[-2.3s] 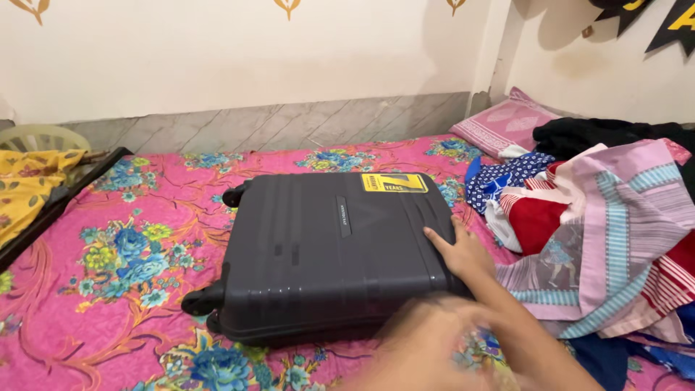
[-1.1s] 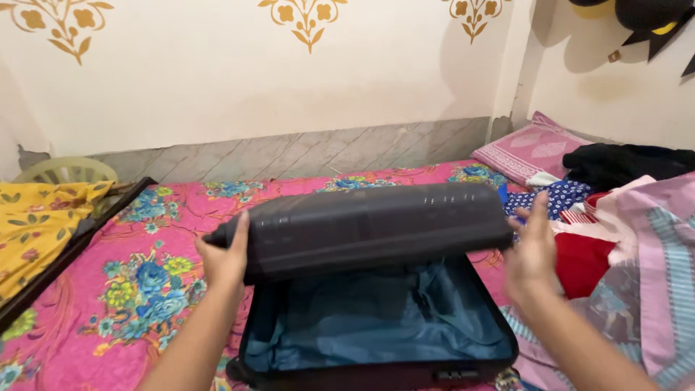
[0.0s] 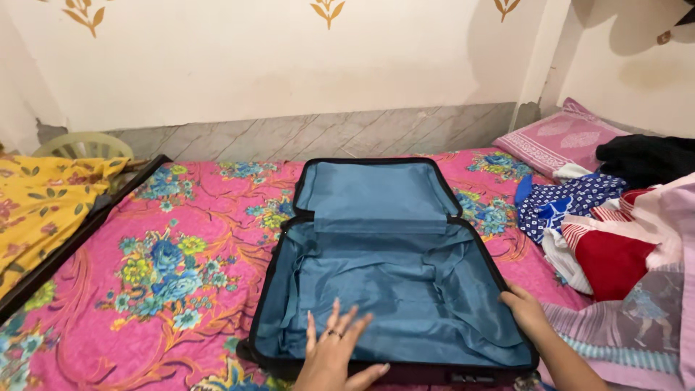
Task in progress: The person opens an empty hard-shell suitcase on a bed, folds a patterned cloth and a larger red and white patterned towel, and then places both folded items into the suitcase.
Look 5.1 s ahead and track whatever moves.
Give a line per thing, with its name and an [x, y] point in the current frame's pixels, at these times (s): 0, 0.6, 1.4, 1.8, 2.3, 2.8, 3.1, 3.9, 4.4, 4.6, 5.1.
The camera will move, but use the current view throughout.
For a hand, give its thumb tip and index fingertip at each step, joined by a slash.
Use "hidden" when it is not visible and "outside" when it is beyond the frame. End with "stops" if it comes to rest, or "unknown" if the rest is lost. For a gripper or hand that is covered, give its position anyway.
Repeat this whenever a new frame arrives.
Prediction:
dark hard-shell suitcase with blue lining: [382, 266] [340, 269] [340, 242] [348, 234] [353, 252] [362, 253] stops
left hand: [382, 370]/[365, 318] [319, 372]/[266, 318] [335, 304]/[295, 295] [323, 292]/[296, 291] [301, 267]/[280, 260] [372, 274]/[345, 237] [370, 275]/[344, 247] [365, 278]/[351, 251] [367, 276]/[350, 249] [371, 274]/[347, 246] [377, 227]/[354, 212]
right hand: [500, 295]/[494, 285] [333, 367]/[384, 362] [426, 284]/[430, 242] [413, 301]/[434, 268] [394, 296]/[415, 303] [371, 304]/[378, 294] [383, 296]/[385, 292] [505, 278]/[508, 275] [521, 249]/[525, 247] [507, 242]/[513, 240] [500, 229]/[505, 229]

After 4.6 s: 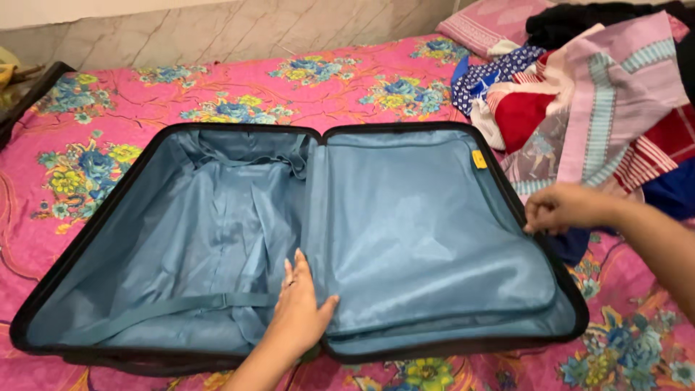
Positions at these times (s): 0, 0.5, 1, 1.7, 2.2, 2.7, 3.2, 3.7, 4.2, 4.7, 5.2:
left hand: [336, 297]/[296, 250] [340, 203]/[304, 177] [341, 215]/[313, 179] [334, 204]/[306, 175] [332, 199]/[305, 172] [347, 208]/[324, 178] [365, 229]/[338, 203] [294, 220]/[292, 207] [334, 218]/[309, 195] [215, 218]/[224, 224] [230, 278]/[221, 250]
right hand: [527, 232]/[534, 228] [515, 207]/[519, 205] [488, 141]/[483, 137] [328, 137]/[322, 131] [401, 191]/[421, 166] [449, 275]/[463, 228] [460, 227]/[470, 218] [261, 229]/[261, 205] [350, 206]/[350, 195] [300, 241]/[297, 208] [467, 196]/[488, 157]

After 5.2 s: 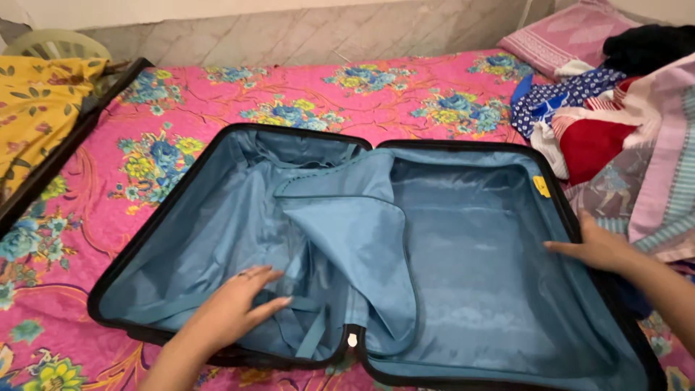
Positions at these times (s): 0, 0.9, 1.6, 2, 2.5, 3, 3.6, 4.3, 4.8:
dark hard-shell suitcase with blue lining: [364, 252] [362, 248] [374, 276] [360, 266] [357, 288] [361, 289] [358, 309] stops
pink patterned cloth with blue striped border: [646, 179] [646, 179] [646, 179] [646, 179] [646, 179] [646, 179] [646, 179] [646, 179] outside
left hand: [287, 302]/[281, 269] [271, 296]/[263, 291] outside/[303, 354] outside/[300, 362] outside/[302, 380] outside/[305, 343] outside outside outside
right hand: [545, 247]/[576, 205] [559, 234]/[573, 211] outside/[471, 390] outside/[464, 360] outside/[472, 372] outside/[473, 349] outside outside outside

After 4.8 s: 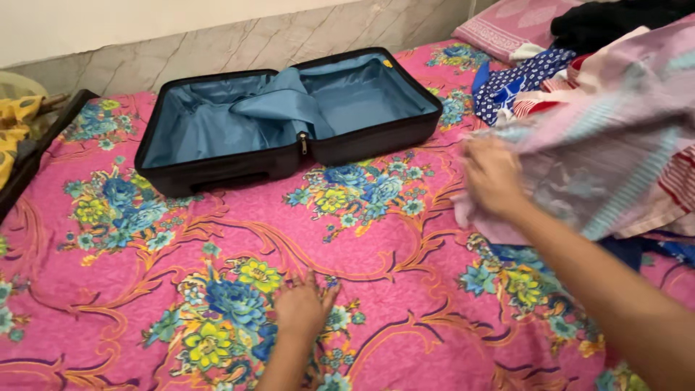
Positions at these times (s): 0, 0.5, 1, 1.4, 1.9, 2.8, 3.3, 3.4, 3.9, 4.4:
pink patterned cloth with blue striped border: [581, 152] [290, 256] [281, 270] [298, 280] [322, 278] [309, 112] [323, 149] [334, 184] [358, 240] [365, 265]
left hand: [338, 289]/[307, 269] [320, 310]/[294, 281] [316, 338]/[295, 303] [314, 340]/[311, 317] [291, 245]/[299, 230] [61, 87]/[77, 67] [102, 217]/[130, 204] [121, 247]/[144, 234] [143, 362]/[169, 348] [333, 311]/[326, 277]
right hand: [462, 170]/[461, 151] [206, 380]/[190, 355] [319, 285]/[328, 275] [312, 373]/[305, 350] [368, 277]/[360, 248] [500, 41]/[487, 23] [553, 145]/[531, 137] [546, 174]/[522, 169] [559, 256]/[538, 245] [361, 306]/[359, 275]

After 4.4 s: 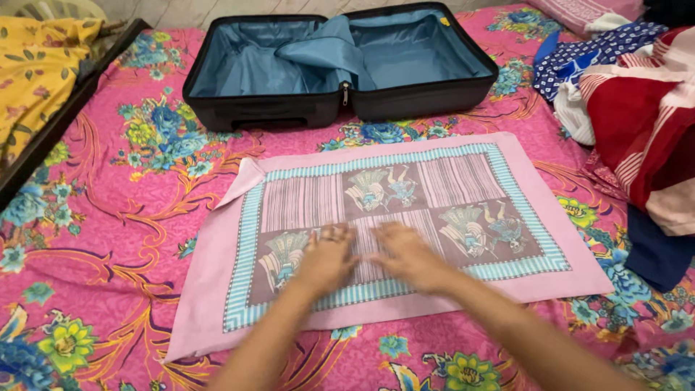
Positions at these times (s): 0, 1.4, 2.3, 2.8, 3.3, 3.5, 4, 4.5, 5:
pink patterned cloth with blue striped border: [389, 223] [388, 226] [388, 226] [387, 229] [380, 216] [377, 207] [375, 193] [369, 178] [358, 190]
left hand: [352, 259]/[350, 227] [233, 211]/[201, 196] [338, 314]/[322, 276] [289, 337]/[303, 298] [214, 250]/[214, 243] [213, 213]/[213, 206] [229, 167]/[224, 160] [283, 234]/[299, 195] [206, 245]/[227, 217]
right hand: [380, 259]/[382, 230] [490, 204]/[510, 183] [435, 284]/[447, 253] [488, 295]/[461, 277] [569, 214]/[567, 204] [549, 183]/[556, 178] [504, 144]/[512, 137] [424, 214]/[419, 181] [524, 201]/[505, 184]

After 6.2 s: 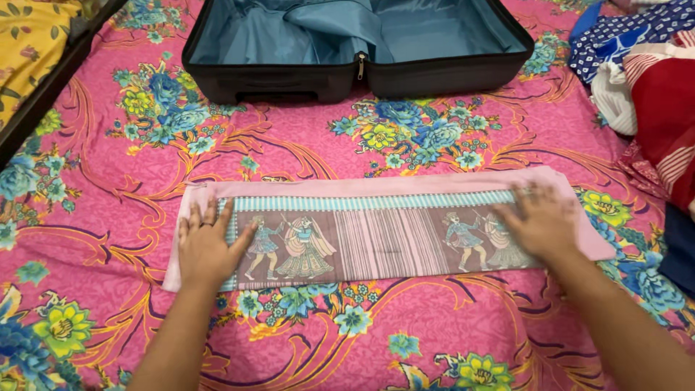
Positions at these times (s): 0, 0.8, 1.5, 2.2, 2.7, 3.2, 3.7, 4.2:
pink patterned cloth with blue striped border: [386, 234] [356, 231] [335, 233] [375, 234] [425, 224] [451, 219] [473, 213] [436, 219]
left hand: [255, 229]/[229, 198] [252, 225]/[227, 197] [244, 221]/[215, 200] [273, 230]/[239, 196] [301, 218]/[259, 209] [370, 207]/[363, 193] [419, 203]/[403, 181] [360, 222]/[345, 190]
right hand: [494, 211]/[517, 183] [469, 212]/[475, 190] [402, 221]/[419, 185] [501, 198]/[500, 196] [489, 217]/[512, 185] [491, 215]/[518, 185] unknown

